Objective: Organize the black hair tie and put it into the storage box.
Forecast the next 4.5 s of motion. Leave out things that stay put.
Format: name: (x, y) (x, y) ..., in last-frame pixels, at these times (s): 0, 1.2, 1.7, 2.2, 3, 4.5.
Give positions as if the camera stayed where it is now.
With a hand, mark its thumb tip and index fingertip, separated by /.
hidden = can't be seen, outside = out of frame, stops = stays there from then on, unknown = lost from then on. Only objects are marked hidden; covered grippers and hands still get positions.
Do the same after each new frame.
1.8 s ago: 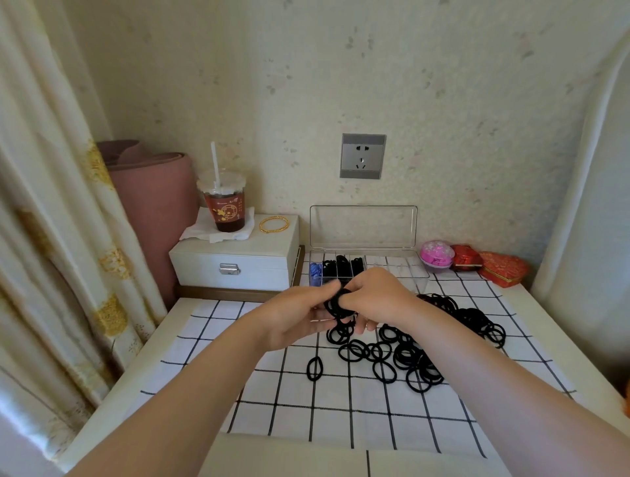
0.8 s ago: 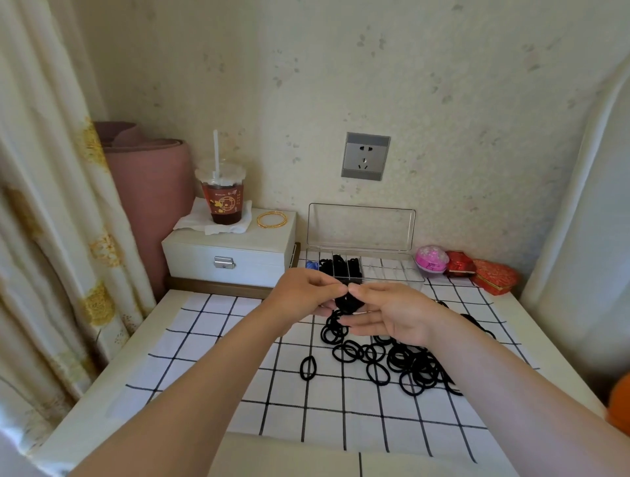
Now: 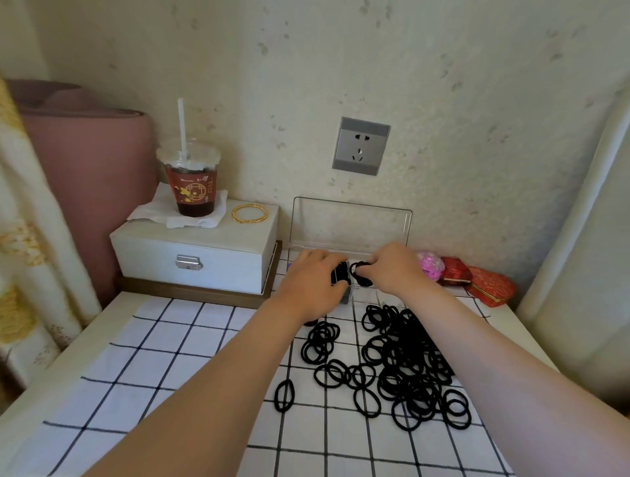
bunch of black hair ties: (361, 273) hidden (362, 290) stops
bunch of black hair ties: hidden hidden hidden hidden (340, 324) (336, 342)
small bunch of black hair ties: hidden hidden hidden (312, 324) (317, 324) (312, 353)
left hand: (344, 277)/(346, 250) (321, 306)/(335, 299) (289, 334)/(313, 312) (308, 328)/(316, 320) (319, 327)/(320, 316) (311, 343)/(318, 340)
right hand: (358, 268)/(371, 280) (355, 294)/(338, 299) (320, 326)/(306, 319) (339, 315)/(327, 320) (342, 311)/(330, 315) (339, 335)/(327, 327)

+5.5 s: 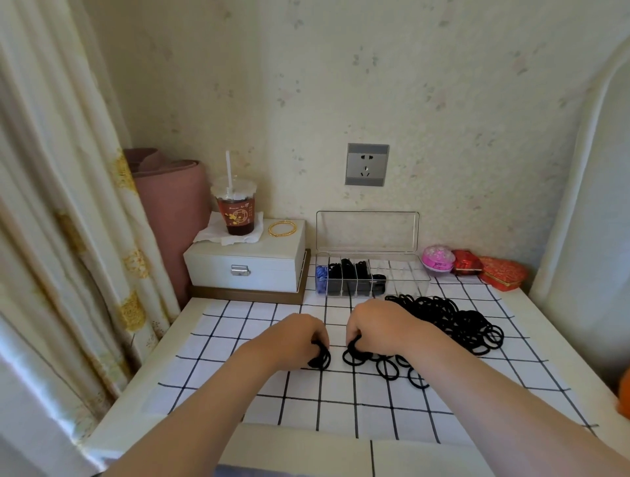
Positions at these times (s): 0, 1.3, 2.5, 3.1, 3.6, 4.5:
bunch of black hair ties: (357, 348) (369, 307) (379, 289) (376, 259) (375, 270) (373, 273)
left hand: (316, 345)/(328, 346) (366, 305)/(376, 311) (375, 277)/(380, 280) (362, 287)/(362, 265) (357, 283)/(362, 265) (350, 280)/(359, 266)
right hand: (359, 342)/(348, 345) (371, 304)/(359, 299) (378, 286)/(373, 290) (374, 257)/(381, 266) (372, 267)/(382, 274) (401, 287)/(383, 275)

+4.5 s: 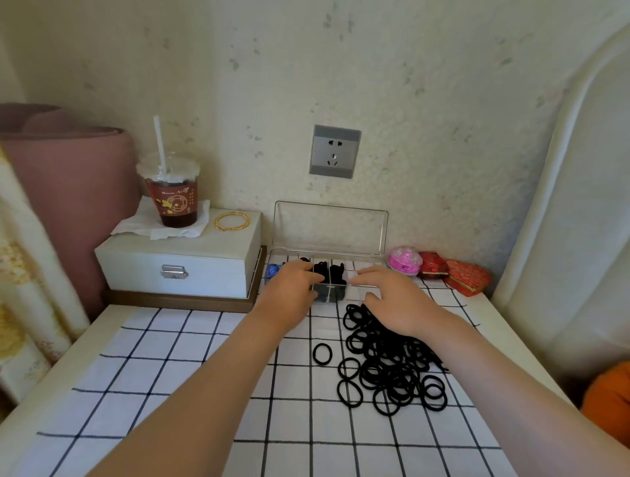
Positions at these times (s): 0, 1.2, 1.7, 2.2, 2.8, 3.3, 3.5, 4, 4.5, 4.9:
pile of black hair ties: (392, 359) (366, 358) (348, 353) (325, 359) (313, 368) stops
bunch of black hair ties: hidden hidden hidden hidden (366, 316) (368, 342) (365, 346) (369, 350) (366, 351) (353, 321)
small bunch of black hair ties: hidden hidden hidden hidden hidden (337, 317) (329, 310) (321, 343) (329, 321) (321, 328)
left hand: (311, 286)/(322, 269) (376, 383)/(368, 310) (377, 399)/(360, 323) (348, 365)/(344, 310) (342, 343)/(350, 316) (342, 316)/(340, 319) (331, 304)/(339, 304) (317, 350)/(333, 336) (330, 320)/(325, 323) (324, 326)/(334, 322)
right hand: (368, 295)/(349, 279) (383, 326)/(381, 304) (369, 349)/(379, 321) (382, 314)/(365, 299) (372, 312)/(367, 314) (365, 339)/(356, 325) (366, 341)/(360, 341) (370, 339)/(359, 331) (369, 346)/(373, 351) (354, 319)/(345, 322)

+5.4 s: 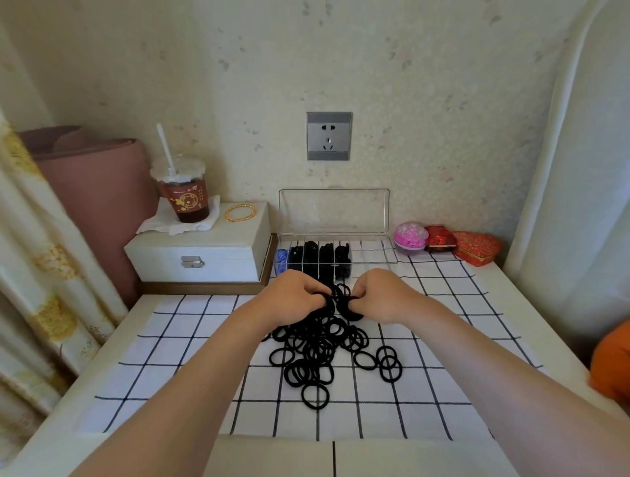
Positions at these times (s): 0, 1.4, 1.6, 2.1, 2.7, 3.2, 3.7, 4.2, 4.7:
bunch of black hair ties: (349, 307) (337, 286) (346, 286) (350, 282) (361, 244) (353, 254) (349, 262) stops
left hand: (323, 297)/(335, 289) (339, 284)/(350, 280) (343, 283)/(357, 277) (346, 273)/(349, 270) (334, 257)/(341, 239) (350, 266)/(352, 237) (346, 267)/(349, 243) (346, 272)/(348, 242) (346, 306)/(354, 299)
right hand: (351, 305)/(358, 311) (341, 283)/(343, 276) (344, 287)/(337, 287) (345, 278)/(342, 282) (361, 241)/(364, 245) (360, 257)/(360, 256) (359, 267)/(365, 275) (365, 264)/(358, 270) (368, 303)/(351, 304)

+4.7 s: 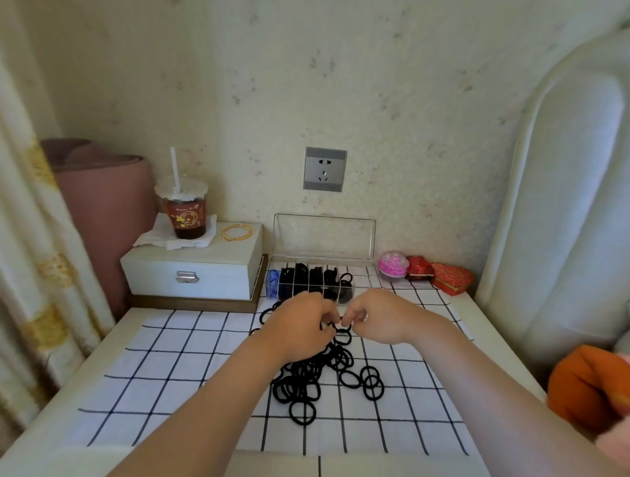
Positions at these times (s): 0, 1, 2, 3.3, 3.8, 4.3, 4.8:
bunch of black hair ties: hidden (348, 334) (314, 353) (324, 318) (319, 323) (309, 320) (306, 320)
left hand: (335, 326)/(342, 319) (309, 359)/(318, 344) (285, 358)/(283, 360) (289, 307)/(282, 323) (323, 301)/(322, 317) (309, 316)/(304, 329) (311, 317)/(299, 331)
right hand: (355, 324)/(339, 324) (351, 328)/(329, 335) (320, 347)/(319, 349) (326, 319)/(316, 322) (323, 319)/(320, 324) (329, 314)/(331, 323) (337, 361)/(352, 359)

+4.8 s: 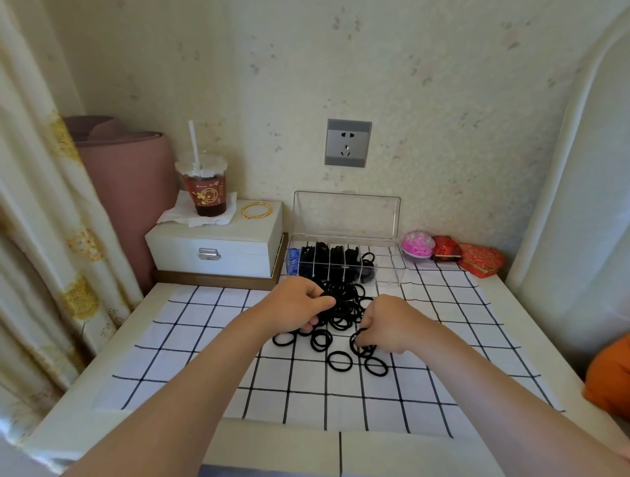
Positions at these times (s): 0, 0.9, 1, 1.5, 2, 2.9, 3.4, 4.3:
bunch of black hair ties: (327, 299) (348, 302) (349, 300) (345, 292) (349, 284) (375, 263) (367, 240) (364, 254)
left hand: (332, 296)/(319, 309) (342, 290)/(343, 303) (345, 289)/(349, 301) (338, 284)/(342, 294) (344, 273)/(355, 282) (355, 267)/(357, 261) (355, 253)/(356, 235) (366, 259)/(362, 235)
right hand: (358, 340)/(373, 339) (354, 293)/(351, 293) (354, 291)/(352, 291) (351, 281)/(347, 280) (343, 271)/(335, 258) (368, 259)/(367, 259) (365, 239)/(371, 247) (375, 254)/(362, 256)

